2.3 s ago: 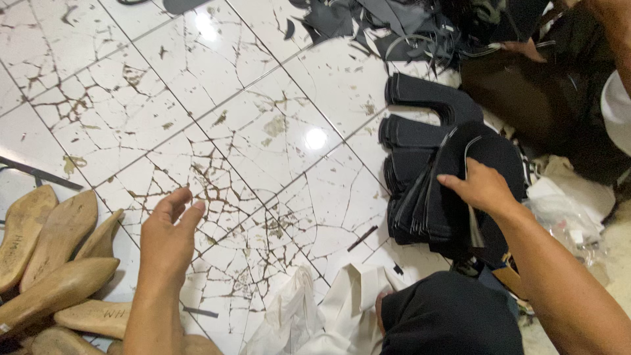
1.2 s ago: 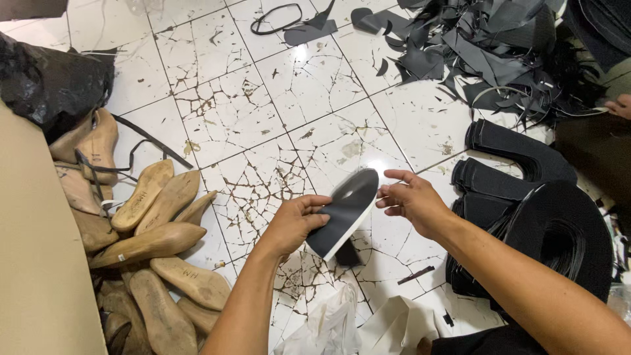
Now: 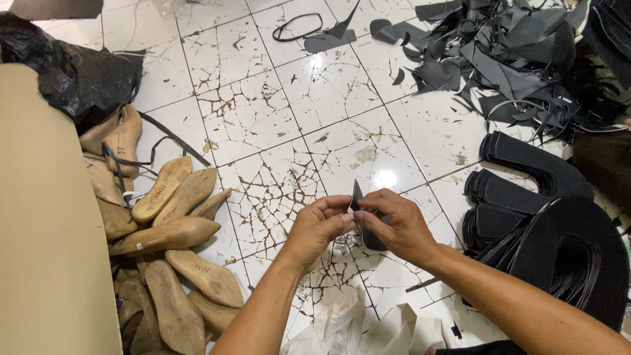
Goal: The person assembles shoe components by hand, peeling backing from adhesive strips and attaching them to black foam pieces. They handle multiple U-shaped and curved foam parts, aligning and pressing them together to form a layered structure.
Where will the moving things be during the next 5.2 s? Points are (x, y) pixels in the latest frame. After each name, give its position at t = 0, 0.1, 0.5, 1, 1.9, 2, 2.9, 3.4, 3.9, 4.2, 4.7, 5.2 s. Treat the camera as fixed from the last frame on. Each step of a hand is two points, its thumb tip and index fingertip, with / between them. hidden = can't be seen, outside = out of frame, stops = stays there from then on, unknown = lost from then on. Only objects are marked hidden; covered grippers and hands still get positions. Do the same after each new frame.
grey U-shaped shoe upper piece: (363, 217) (362, 217) (353, 211) (351, 215) (362, 228) (361, 227) (375, 195) (380, 180) (365, 192) (371, 205) (371, 218) (359, 214)
white U-shaped backing sheet: hidden hidden hidden hidden (346, 218) (345, 216) (331, 217) (334, 214) (313, 202) (319, 202) (329, 210) (315, 216)
left hand: (348, 214)/(350, 202) (348, 216)/(350, 205) (350, 220)/(353, 215) (351, 223)/(354, 224) (336, 218)/(335, 218) (339, 219)/(337, 219) (301, 202)/(312, 202) (382, 283)/(358, 234) (332, 210)/(356, 236) (336, 214)/(351, 232) (327, 212)/(349, 225) (330, 221)/(345, 223)
right hand: (360, 217)/(359, 204) (360, 216)/(358, 207) (358, 221)/(354, 205) (360, 220)/(352, 205) (365, 212)/(360, 198) (358, 225)/(360, 207) (392, 182)/(390, 184) (398, 177)/(395, 173) (342, 236)/(351, 229) (350, 228)/(352, 226) (368, 220)/(365, 227) (362, 237)/(362, 232)

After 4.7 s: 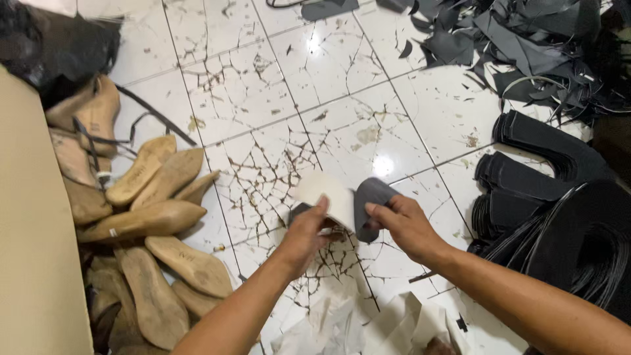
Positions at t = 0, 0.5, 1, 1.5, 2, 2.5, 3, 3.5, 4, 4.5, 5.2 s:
grey U-shaped shoe upper piece: (373, 205) (359, 200) (359, 211) (362, 213) (359, 218) (369, 219) (368, 209) (361, 213) (409, 175) (461, 176) (359, 271)
white U-shaped backing sheet: (327, 195) (312, 202) (327, 209) (335, 217) (329, 216) (340, 218) (334, 211) (329, 207) (262, 206) (220, 188) (343, 246)
left hand: (324, 198)/(348, 212) (328, 208)/(344, 210) (345, 225)/(357, 234) (350, 229)/(362, 235) (343, 234)/(347, 240) (343, 230)/(353, 241) (321, 210)/(336, 219) (336, 220)/(344, 224) (230, 200)/(245, 197) (222, 190)/(228, 186) (346, 228)/(354, 248)
right hand: (369, 207)/(366, 215) (363, 225)/(363, 220) (358, 230)/(362, 235) (367, 210)/(367, 217) (358, 244)/(371, 249) (380, 217)/(385, 222) (385, 200)/(385, 198) (368, 216)/(361, 222) (456, 160)/(459, 167) (467, 187)/(462, 179) (372, 257)/(357, 250)

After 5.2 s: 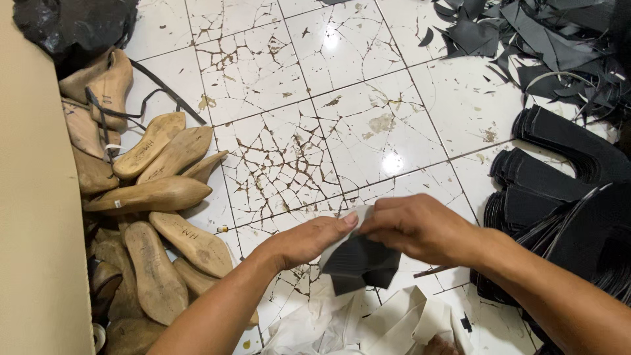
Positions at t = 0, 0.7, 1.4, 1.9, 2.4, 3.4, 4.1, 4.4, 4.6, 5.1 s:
grey U-shaped shoe upper piece: (362, 259) (361, 224) (370, 206) (380, 186) (377, 197) (402, 167) (426, 136) stops
white U-shaped backing sheet: (347, 233) (367, 261) (373, 172) (403, 168) (334, 225) (432, 153) hidden hidden hidden hidden
left hand: (352, 214)/(359, 237) (356, 232)/(365, 215) (356, 204)/(362, 195) (349, 192)/(349, 181) (351, 242)/(347, 224) (361, 197)/(356, 183) (356, 231)/(358, 210) (358, 228)/(364, 209) (367, 234)/(369, 217) (346, 227)/(348, 210)
right hand: (376, 245)/(361, 236) (384, 220)/(385, 217) (395, 206)/(391, 200) (410, 190)/(406, 187) (399, 225)/(411, 217) (435, 191)/(439, 187) (414, 185)/(411, 167) (395, 195)/(399, 177) (395, 191)/(399, 176) (433, 181)/(436, 170)

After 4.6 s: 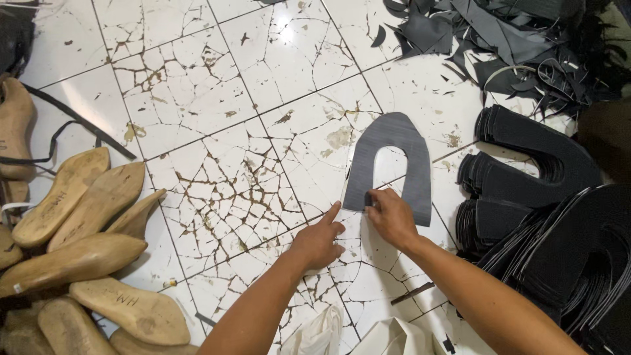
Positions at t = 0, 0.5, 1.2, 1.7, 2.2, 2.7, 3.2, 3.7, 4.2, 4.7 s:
black U-shaped shoe upper piece: hidden (617, 227) (560, 228) (488, 185) (297, 251) (287, 252) (299, 265) (284, 234) (280, 237) (277, 258)
left hand: (340, 254)/(340, 234) (317, 250)/(317, 229) (293, 249)/(292, 222) (338, 285)/(329, 236) (287, 268)/(292, 259) (280, 263)/(291, 254) (298, 302)/(296, 283) (280, 282)/(277, 263) (286, 279)/(284, 265) (287, 262)/(294, 246)
right hand: (364, 205)/(366, 188) (401, 195)/(403, 182) (539, 206)/(598, 193) (491, 164)/(488, 147) (312, 223)/(305, 212) (310, 283)/(301, 264) (322, 271)/(315, 269) (323, 222)/(331, 196) (309, 221)/(315, 205) (298, 254)/(290, 249)

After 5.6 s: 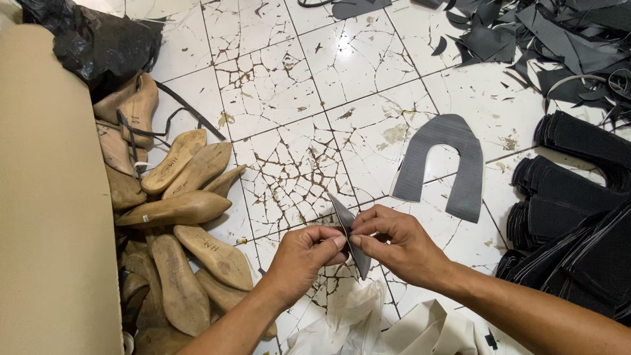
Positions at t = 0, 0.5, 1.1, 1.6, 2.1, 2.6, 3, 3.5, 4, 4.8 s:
black U-shaped shoe upper piece: (350, 235) (347, 235) (347, 235) (345, 238) (347, 245) (347, 246) (344, 240) (348, 249) (349, 242) (374, 273)
left hand: (340, 240)/(345, 242) (343, 245)/(348, 245) (349, 249)/(353, 252) (350, 253)/(349, 261) (347, 259)/(348, 265) (349, 263)/(349, 271) (352, 270)/(353, 274) (353, 272)/(351, 277) (342, 242)/(346, 251) (334, 237)/(357, 232)
right hand: (357, 242)/(349, 242) (358, 243)/(350, 246) (359, 248)/(353, 250) (362, 256)/(356, 258) (361, 258)/(359, 261) (361, 262)/(362, 267) (367, 270)/(368, 274) (366, 268)/(369, 278) (365, 277)/(366, 269) (368, 246)/(358, 241)

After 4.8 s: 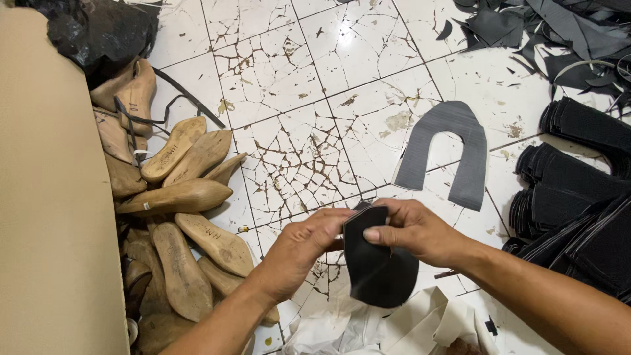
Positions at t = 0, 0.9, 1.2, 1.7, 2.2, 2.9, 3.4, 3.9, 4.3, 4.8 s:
black U-shaped shoe upper piece: (377, 258) (351, 247) (343, 237) (344, 237) (342, 234) (348, 235) (358, 243) (352, 243) (359, 260) (344, 226)
left hand: (336, 224)/(359, 219) (348, 264)/(351, 259) (350, 262)/(349, 256) (351, 258)/(348, 253) (354, 261)/(349, 254) (353, 250)/(341, 234) (333, 261)/(330, 243) (343, 260)/(342, 220) (341, 251)/(351, 219) (347, 252)/(347, 242)
right hand: (369, 233)/(360, 229) (367, 258)/(363, 269) (369, 260)/(361, 267) (370, 256)/(361, 262) (374, 256)/(370, 258) (371, 250)/(371, 257) (374, 262)/(363, 250) (367, 261)/(354, 246) (356, 273)/(343, 273) (365, 260)/(354, 253)

